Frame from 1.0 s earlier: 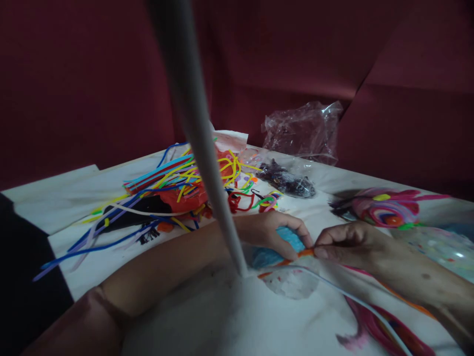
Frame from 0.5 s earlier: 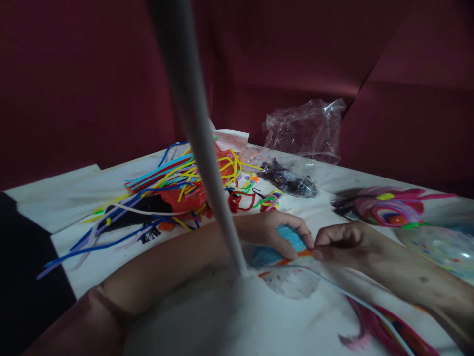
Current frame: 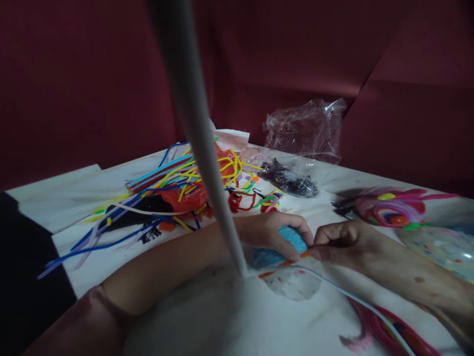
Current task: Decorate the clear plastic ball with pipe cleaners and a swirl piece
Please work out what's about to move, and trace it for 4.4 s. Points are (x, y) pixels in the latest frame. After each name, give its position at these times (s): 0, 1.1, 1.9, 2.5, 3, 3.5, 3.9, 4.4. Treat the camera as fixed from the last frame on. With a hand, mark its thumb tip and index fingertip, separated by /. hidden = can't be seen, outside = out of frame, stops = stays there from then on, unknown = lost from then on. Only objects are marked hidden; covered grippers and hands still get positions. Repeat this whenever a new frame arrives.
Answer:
orange pipe cleaner: (307, 254) (307, 261) (311, 264) (310, 259) (309, 256) (307, 252) stops
left hand: (303, 266)/(309, 247) (302, 264)/(309, 246) (298, 267)/(311, 247) (304, 266)/(310, 246) (303, 262)/(307, 244) (300, 256)/(303, 240) stops
right hand: (311, 251)/(315, 263) (313, 258)/(322, 273) (319, 272)/(339, 285) (315, 267)/(326, 280) (321, 264)/(326, 276) (321, 267)/(328, 277) (309, 257)/(321, 270) unknown

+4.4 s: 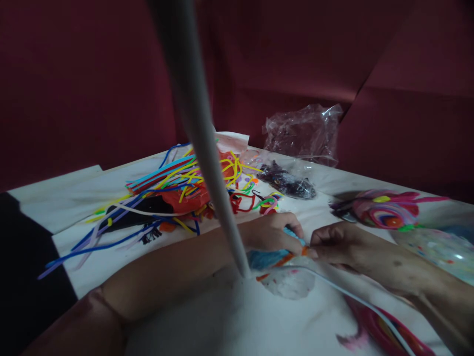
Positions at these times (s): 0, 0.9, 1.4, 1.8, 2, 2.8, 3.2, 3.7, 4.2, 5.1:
clear plastic ball wrapped in blue pipe cleaner: (283, 264) (282, 263) (281, 263) (281, 262) (281, 262) (282, 265) (280, 266) (288, 280) (303, 264) (295, 264)
left hand: (298, 255)/(300, 240) (299, 255)/(299, 239) (298, 253)/(298, 238) (298, 253)/(300, 236) (300, 250)/(301, 236) (301, 257)/(304, 239) (297, 261)/(296, 241) (301, 269)/(300, 250) (313, 281)/(299, 227) (316, 274)/(305, 236)

